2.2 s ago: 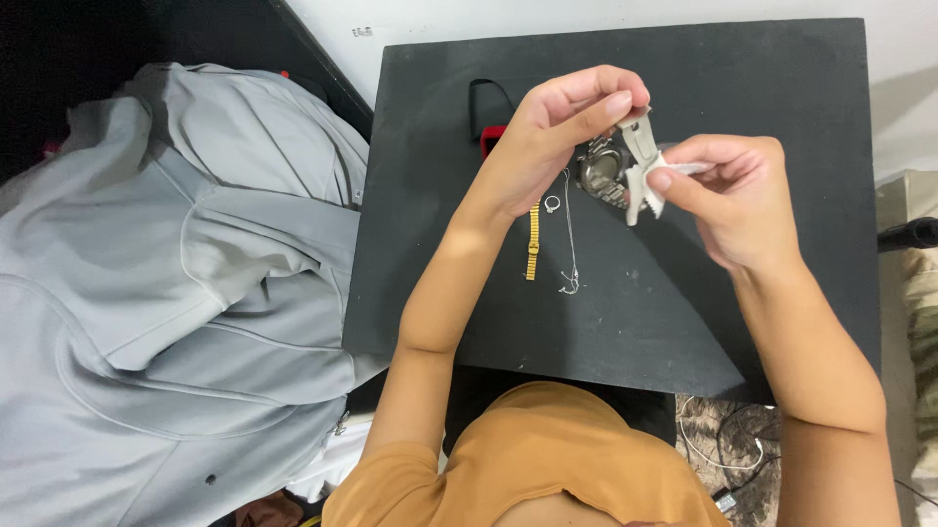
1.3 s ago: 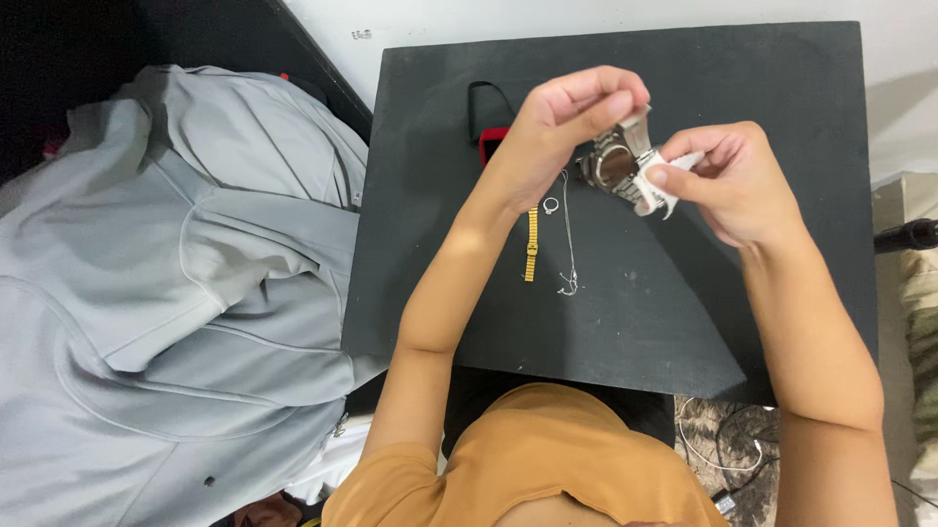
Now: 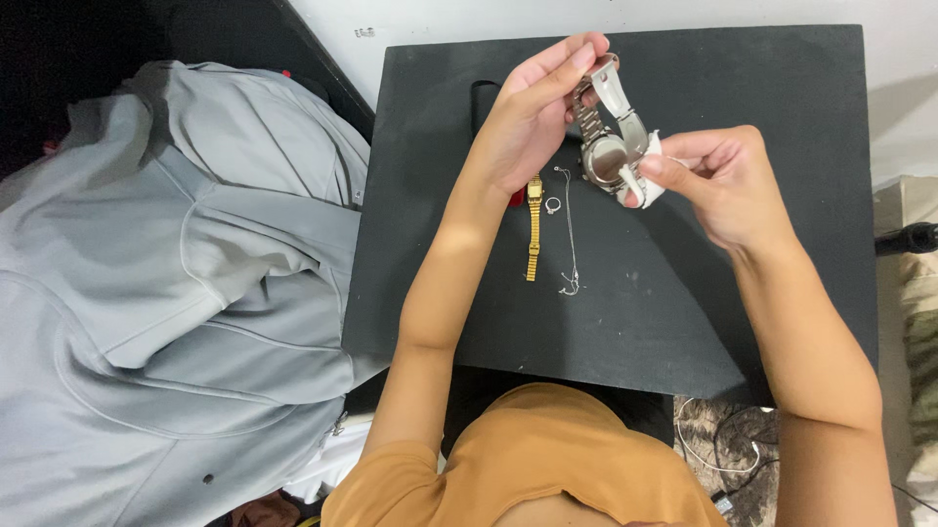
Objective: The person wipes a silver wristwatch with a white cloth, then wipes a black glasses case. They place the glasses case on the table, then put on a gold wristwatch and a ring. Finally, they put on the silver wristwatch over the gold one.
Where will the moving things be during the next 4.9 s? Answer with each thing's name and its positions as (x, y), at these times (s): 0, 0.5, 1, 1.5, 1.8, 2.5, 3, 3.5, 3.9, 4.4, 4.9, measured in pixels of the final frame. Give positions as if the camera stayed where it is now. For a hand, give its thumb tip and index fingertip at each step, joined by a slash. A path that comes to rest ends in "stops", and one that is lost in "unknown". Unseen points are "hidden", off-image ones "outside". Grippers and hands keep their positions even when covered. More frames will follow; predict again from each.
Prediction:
silver wristwatch: (610, 139) (612, 143) (618, 179) (625, 161) (623, 164) (616, 156) (611, 156) (610, 156) (616, 159) (620, 168) (625, 170)
white cloth: (651, 171) (663, 167) (665, 168) (662, 192) (663, 192) (647, 175) (646, 174) (649, 170) (649, 165) (651, 173) (653, 182)
left hand: (581, 53)/(609, 51) (590, 65)/(620, 68) (635, 145)/(625, 173) (627, 126)/(610, 153) (629, 126)/(612, 153) (623, 101)/(610, 130) (610, 96)/(603, 119) (609, 91)/(602, 115) (639, 123)/(627, 151) (646, 145)/(639, 170) (643, 153)/(633, 176)
right hand: (641, 166)/(633, 160) (651, 181)/(656, 171) (661, 175)/(644, 162) (646, 198)/(656, 189) (654, 182)/(660, 184) (649, 186)/(642, 166) (644, 183)/(637, 163) (645, 175)/(641, 158) (642, 174)/(645, 156) (647, 181)/(642, 164) (646, 193)/(647, 181)

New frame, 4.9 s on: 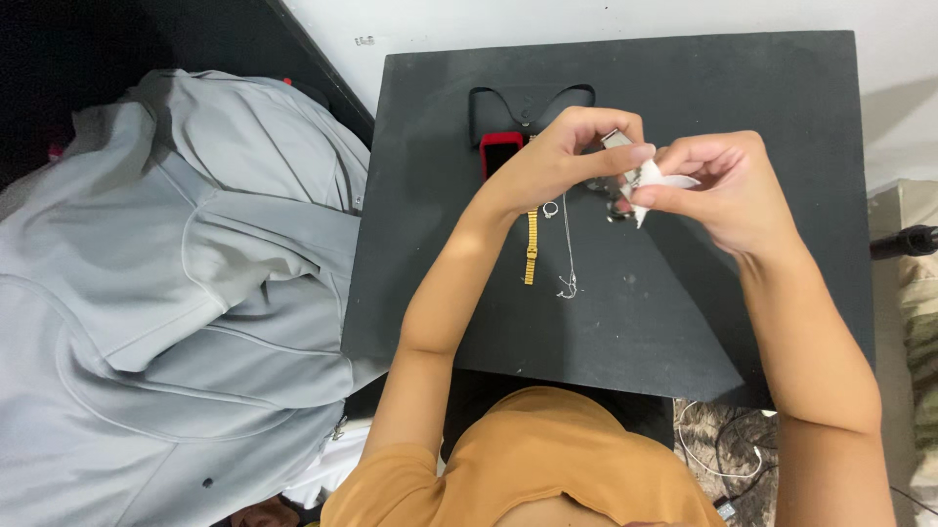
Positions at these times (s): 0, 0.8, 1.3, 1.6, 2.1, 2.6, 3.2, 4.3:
silver wristwatch: (623, 173) (627, 176) (612, 159) (612, 156) (614, 161) (621, 148) (675, 138) (638, 132)
white cloth: (651, 184) (657, 185) (653, 173) (649, 177) (652, 170) (654, 149) (709, 97) (698, 94)
left hand: (640, 156)/(631, 179) (648, 150)/(640, 173) (603, 105)/(597, 130) (600, 102)/(597, 127) (594, 99)/(591, 122) (596, 77)/(598, 102) (645, 138)/(650, 125) (643, 145)/(645, 125)
right hand: (645, 195)/(645, 184) (645, 185)/(654, 185) (656, 177)/(634, 154) (640, 195)/(630, 172) (653, 185)/(636, 176) (647, 171)/(637, 152) (700, 98)/(688, 90) (719, 108)/(714, 82)

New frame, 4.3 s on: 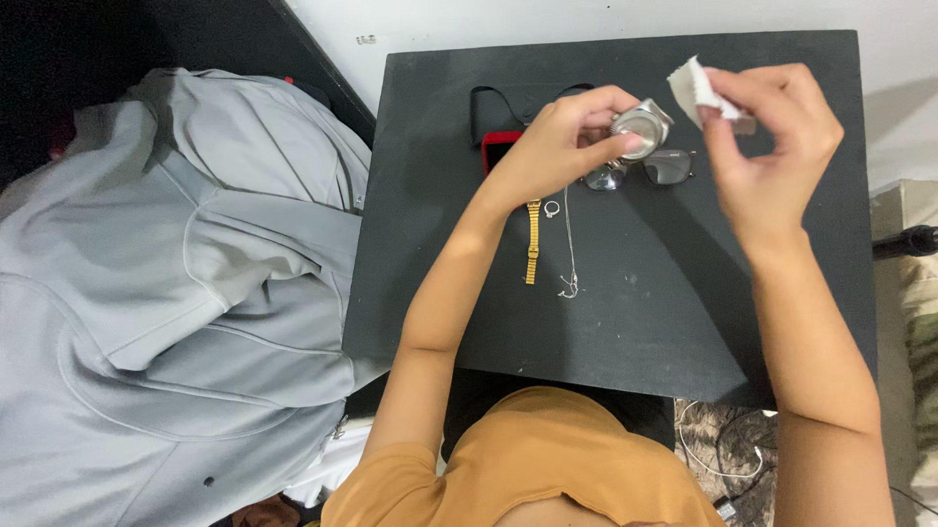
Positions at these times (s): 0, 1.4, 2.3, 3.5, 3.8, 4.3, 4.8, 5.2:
silver wristwatch: (639, 130) (631, 153) (627, 155) (613, 164) (612, 166) (610, 166) (601, 119) (618, 120)
white cloth: (699, 92) (670, 177) (675, 168) (633, 145) (645, 144) (645, 146) (672, 139) (666, 151)
left hand: (644, 144)/(646, 124) (647, 136)/(632, 94) (645, 112)/(627, 92) (628, 102)/(620, 93) (626, 100)/(615, 90) (627, 97)/(617, 88) (587, 63)/(575, 55) (610, 78)/(602, 62)
right hand: (719, 106)/(715, 81) (651, 165)/(655, 146) (670, 129)/(659, 129) (647, 155)/(638, 147) (646, 157)/(628, 141) (642, 153)/(622, 140) (687, 123)/(664, 113) (649, 144)/(642, 144)

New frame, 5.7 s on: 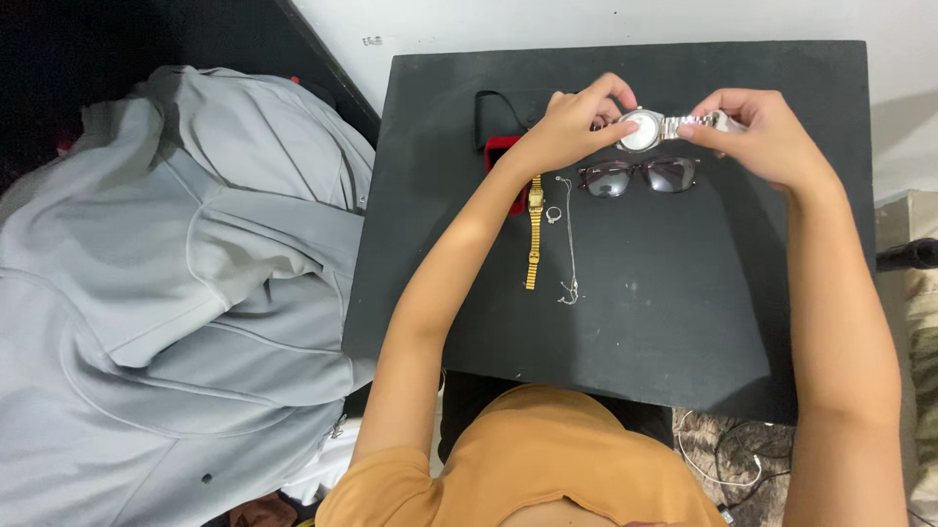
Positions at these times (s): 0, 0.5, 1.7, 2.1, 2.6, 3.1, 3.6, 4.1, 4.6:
silver wristwatch: (642, 130) (645, 129) (643, 127) (612, 124) stops
white cloth: (724, 129) (710, 141) (716, 140) (701, 125) (645, 121) (644, 116) (692, 64) (555, 166) (551, 177)
black glasses case: (513, 116) (513, 116) (513, 116) (513, 116) (525, 114) (510, 85) (461, 100) (503, 141) (549, 154)
left hand: (636, 128)/(625, 109) (629, 140)/(619, 127) (626, 143)/(625, 117) (557, 121)/(555, 79) (517, 126)/(488, 91) (509, 108)/(492, 75) (550, 143)/(502, 89) (554, 192)/(505, 158) (562, 204)/(517, 172)
right hand: (681, 131)/(687, 128) (672, 139)/(683, 133) (688, 133)/(695, 124) (671, 124)/(672, 96) (637, 139)/(617, 83) (646, 106)/(636, 69) (720, 76)/(709, 57) (564, 217)/(549, 176) (552, 225)/(550, 174)

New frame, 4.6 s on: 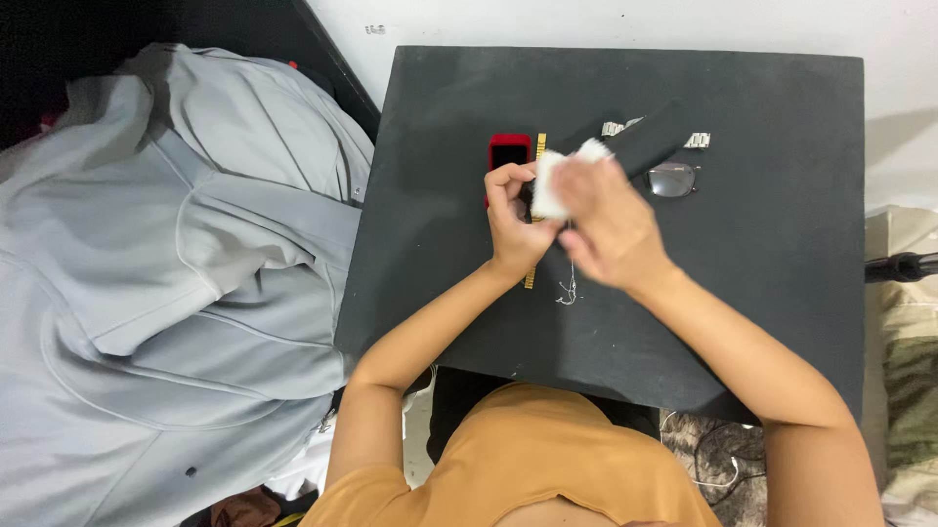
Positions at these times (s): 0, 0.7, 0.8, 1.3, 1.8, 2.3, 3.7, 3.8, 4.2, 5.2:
white cloth: (564, 177) (609, 148) (598, 156) (642, 142) (666, 122) (556, 189) hidden hidden (578, 152) (654, 121)
black glasses case: (616, 155) (600, 157) (601, 156) (583, 145) (592, 154) (601, 140) (637, 136) (645, 134) (623, 160) (605, 171)
left hand: (569, 205)/(526, 171) (557, 175)/(541, 146) (551, 176)/(539, 146) (530, 158)/(524, 136) (537, 163)/(536, 141) (532, 158)/(537, 144) (564, 167)/(568, 137) (564, 175)/(564, 131) (549, 168)/(582, 154) (545, 189)/(552, 144)
right hand: (562, 226)/(563, 175) (585, 217)/(603, 153) (570, 223)/(581, 166) (599, 209)/(623, 152) (630, 176)/(654, 120) (559, 235)/(555, 190) (638, 152)/(672, 107) (640, 157)/(677, 106) (572, 211)/(563, 170) (635, 173)/(645, 119)

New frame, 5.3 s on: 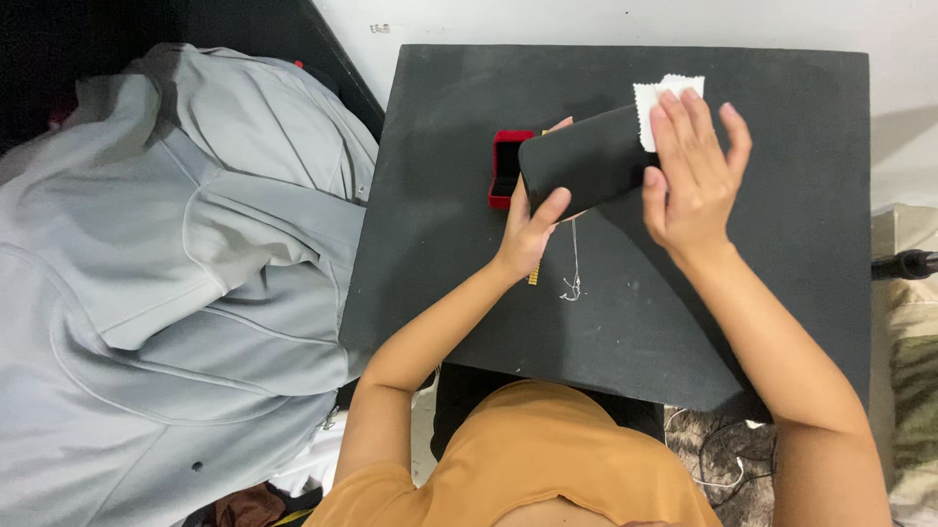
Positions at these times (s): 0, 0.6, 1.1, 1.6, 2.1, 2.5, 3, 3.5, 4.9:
white cloth: (665, 108) (639, 115) (664, 166) (623, 248) stops
black glasses case: (604, 155) (599, 167) (584, 141) (570, 141) (611, 153) (643, 170) (624, 177) (599, 185) (566, 170)
left hand: (565, 192)/(561, 129) (572, 214)/(562, 148) (562, 197)/(534, 127) (565, 190)/(526, 124) (606, 239)/(580, 144) (596, 208)/(582, 130) (571, 185)/(564, 148) (528, 142)/(533, 155) (552, 214)/(547, 141)
right hand: (647, 160)/(655, 106) (632, 166)/(637, 114) (698, 153)/(681, 143) (622, 203)/(628, 153) (594, 198)/(622, 117) (630, 213)/(642, 125) (637, 202)/(626, 129) (631, 223)/(620, 167) (655, 178)/(657, 153)

